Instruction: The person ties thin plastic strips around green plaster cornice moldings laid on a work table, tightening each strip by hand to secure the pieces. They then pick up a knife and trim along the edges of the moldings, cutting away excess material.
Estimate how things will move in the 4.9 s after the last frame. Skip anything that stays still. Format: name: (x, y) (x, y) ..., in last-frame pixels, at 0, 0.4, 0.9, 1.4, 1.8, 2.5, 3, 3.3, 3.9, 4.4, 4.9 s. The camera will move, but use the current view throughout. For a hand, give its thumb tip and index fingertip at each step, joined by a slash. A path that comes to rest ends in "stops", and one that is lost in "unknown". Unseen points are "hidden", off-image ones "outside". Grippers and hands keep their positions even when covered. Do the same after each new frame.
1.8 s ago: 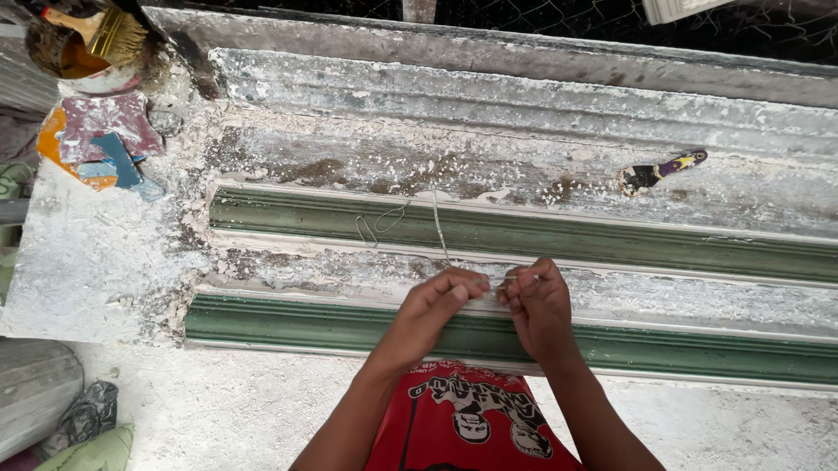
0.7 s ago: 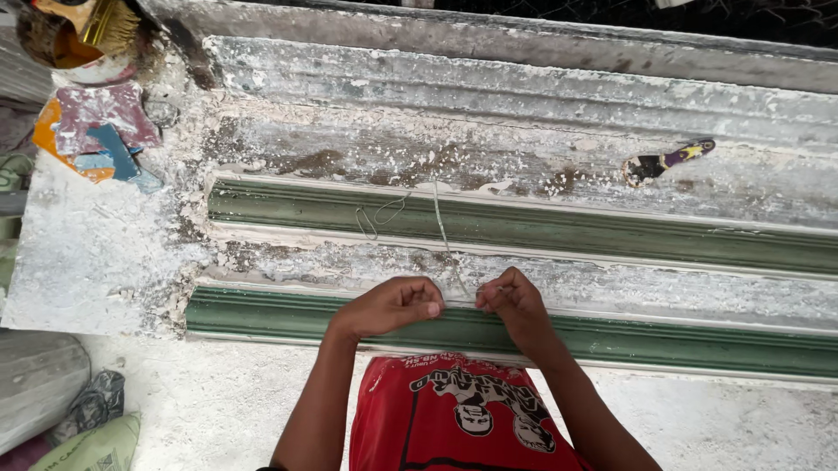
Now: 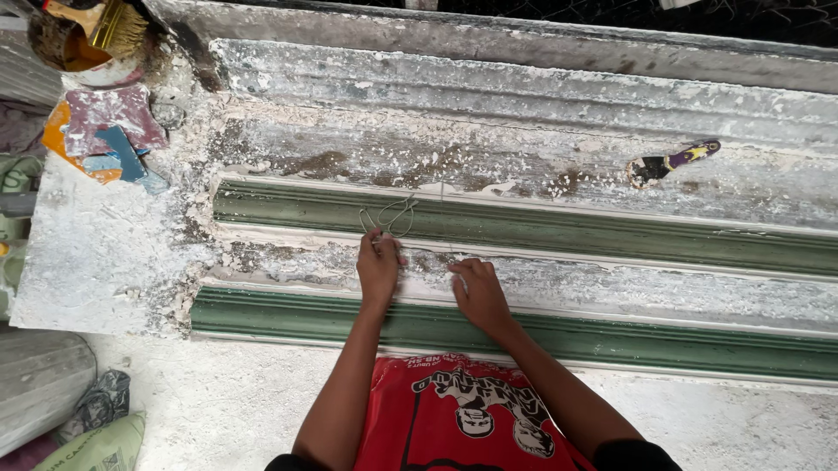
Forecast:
thin pale plastic strip: (448, 235) (434, 274) (451, 259) (471, 270) (480, 276) (493, 273) (469, 265) (486, 262) (483, 307) (489, 306) (467, 292)
left hand: (388, 234)/(386, 230) (428, 245)/(443, 248) (459, 265)/(469, 281) (472, 285)/(482, 302) (467, 278)/(463, 264) (446, 272)/(447, 267) (465, 279)/(463, 280) (474, 291)/(472, 285) (485, 335)/(486, 335) (487, 327)/(493, 322) (455, 276)/(465, 283)
right hand: (455, 277)/(449, 266) (464, 313)/(459, 311) (492, 267)/(480, 274) (484, 266)/(467, 270) (483, 265)/(470, 272) (497, 268)/(480, 259) (472, 275)/(458, 272) (480, 270)/(471, 270) (483, 324)/(487, 330) (492, 311)/(486, 317) (471, 286)/(471, 280)

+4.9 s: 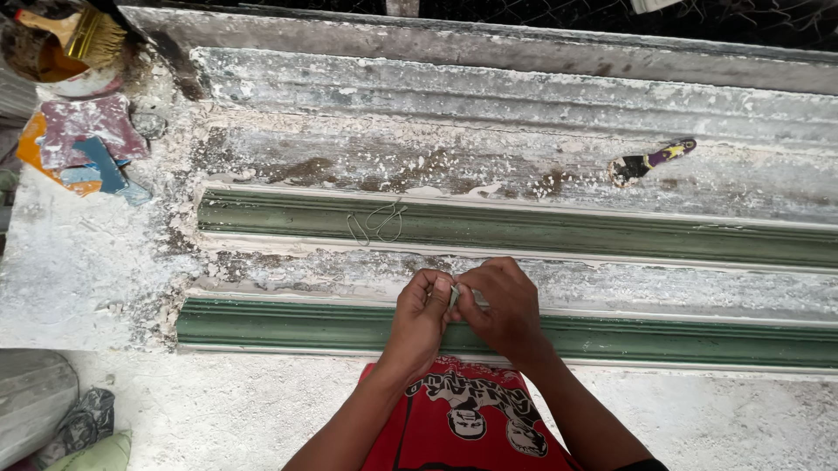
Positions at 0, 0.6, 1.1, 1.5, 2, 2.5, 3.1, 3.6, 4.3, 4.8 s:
thin pale plastic strip: (456, 293) (406, 294) (393, 343) (413, 324) (402, 321) (409, 303) (451, 278) (487, 275) (490, 279) (472, 276)
left hand: (445, 278)/(454, 286) (393, 292)/(400, 292) (397, 352)/(397, 349) (418, 340)/(419, 334) (398, 332)/(404, 326) (409, 312)/(418, 310) (458, 290)/(455, 286) (478, 293)/(480, 293) (476, 276)/(478, 291) (462, 291)/(464, 297)
right hand: (461, 288)/(461, 282) (407, 288)/(408, 280) (400, 335)/(396, 332) (419, 309)/(411, 309) (414, 320)/(398, 318) (418, 301)/(413, 299) (462, 271)/(457, 270) (491, 272)/(486, 264) (501, 286)/(501, 290) (483, 277)/(479, 281)

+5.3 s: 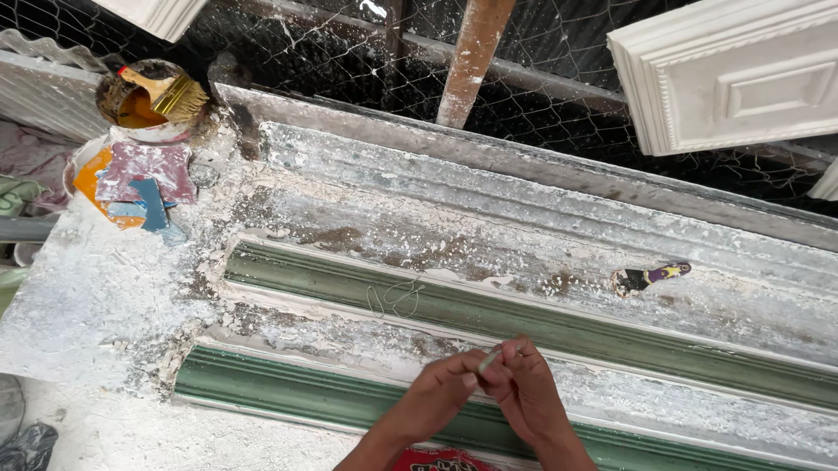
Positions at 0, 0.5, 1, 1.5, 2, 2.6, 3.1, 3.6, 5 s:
thin pale plastic strip: (488, 360) (462, 360) (510, 391) (473, 370) (498, 384) (463, 359) (467, 378) (463, 386) (469, 368)
left hand: (477, 381)/(494, 380) (453, 334)/(465, 330) (499, 419)/(506, 425) (475, 346)/(463, 348) (486, 408)/(493, 408) (456, 332)/(446, 333) (455, 380)/(460, 373) (454, 381)/(449, 379) (394, 312)/(397, 305)
right hand: (515, 346)/(507, 354) (476, 394)/(488, 396) (528, 367)/(528, 372) (490, 395)/(503, 395) (518, 365)/(518, 369) (475, 380)/(485, 384) (496, 374)/(499, 383) (483, 372)/(490, 374) (479, 364)/(472, 357)

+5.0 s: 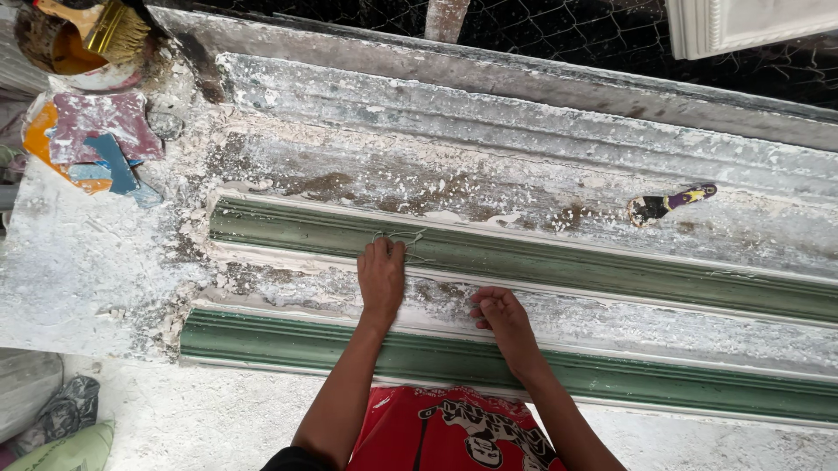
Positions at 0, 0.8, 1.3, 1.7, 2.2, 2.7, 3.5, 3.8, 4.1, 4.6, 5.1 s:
thin pale plastic strip: (401, 251) (448, 310) (457, 304) (473, 306) (484, 319) (479, 325) hidden hidden hidden hidden hidden
thin pale plastic strip: (477, 306) (458, 313) (457, 306) (473, 307) (483, 320) (476, 325) (496, 309) (562, 280) (725, 236) outside outside
thin pale plastic strip loop: (399, 239) (448, 308) (457, 298) (473, 303) (485, 317) (479, 324) hidden hidden hidden hidden hidden
narrow pale plastic strip loop: (374, 248) (374, 248) (374, 248) (377, 247) (465, 302) (475, 320) hidden hidden hidden hidden hidden
left hand: (397, 255)/(400, 248) (448, 310)/(459, 297) (443, 298)/(451, 290) (375, 256)/(361, 256) (449, 308)/(458, 300) (450, 319)/(461, 308) (494, 290)/(496, 281) (563, 269)/(566, 260) (636, 225)/(630, 200) (567, 271)/(558, 242) (562, 284)/(549, 261)
right hand: (486, 302)/(479, 295) (454, 317)/(456, 308) (453, 321)/(452, 328) (467, 313)/(466, 325) (479, 311)/(478, 317) (475, 338)/(467, 328) (497, 321)/(491, 319) (552, 295)/(549, 298) (737, 234)/(711, 236) outside outside

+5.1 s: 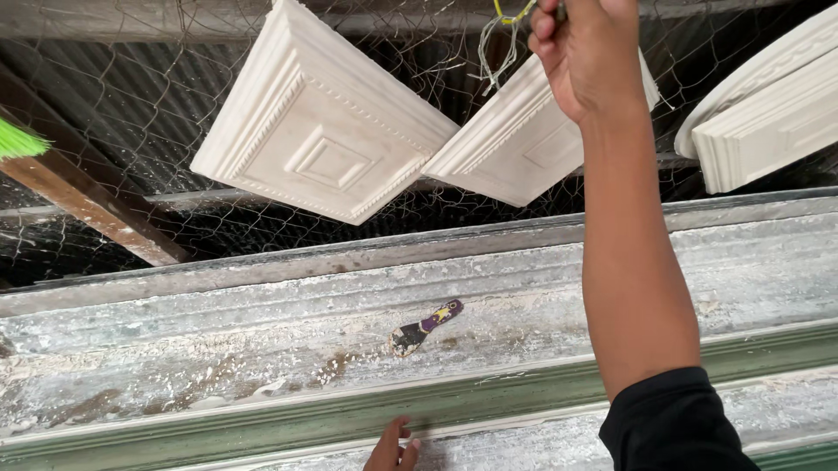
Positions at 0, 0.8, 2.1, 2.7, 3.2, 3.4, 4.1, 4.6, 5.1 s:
putty knife with purple handle: (427, 326) (427, 326) outside outside outside outside outside outside outside
dark green cornice molding: (792, 459) (792, 459) (792, 459) (792, 459) (792, 459) (792, 459) (792, 459) (792, 459) outside
left hand: (419, 434)/(408, 409) (425, 470)/(415, 447) outside outside outside outside outside outside outside
right hand: outside (488, 195)/(473, 204) outside outside outside outside outside outside outside

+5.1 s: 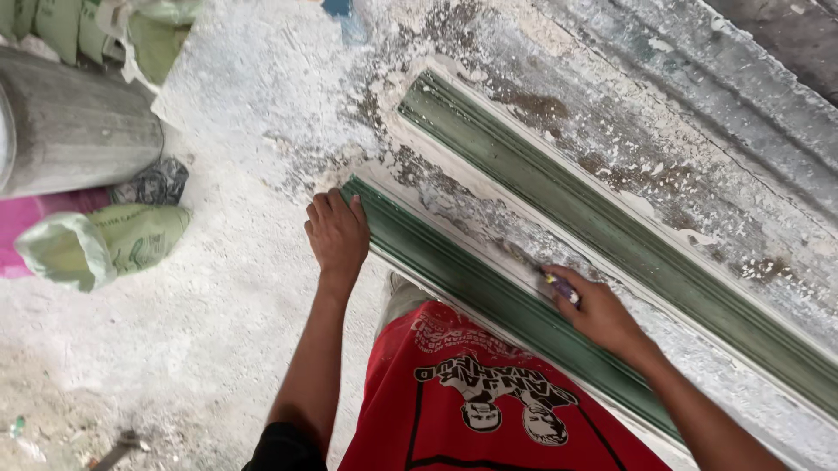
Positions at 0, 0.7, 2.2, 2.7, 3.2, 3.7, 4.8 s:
putty knife with purple handle: (550, 279) (521, 275) (521, 268) (475, 236) (353, 164) (443, 235) (423, 208)
dark green cornice molding: (563, 343) (568, 355) (566, 347) (552, 343) (565, 346) (573, 353) (582, 364)
left hand: (354, 199)/(339, 197) (352, 193)/(348, 204) (492, 260)/(492, 258) (452, 236)/(449, 231) (342, 178)/(323, 146) (422, 242)/(428, 225) (413, 207)/(430, 204)
right hand: (555, 298)/(545, 269) (518, 295)/(522, 267) (532, 280)/(513, 253) (480, 250)/(469, 223) (356, 193)/(361, 163) (505, 326)/(529, 316) (527, 356)/(529, 362)

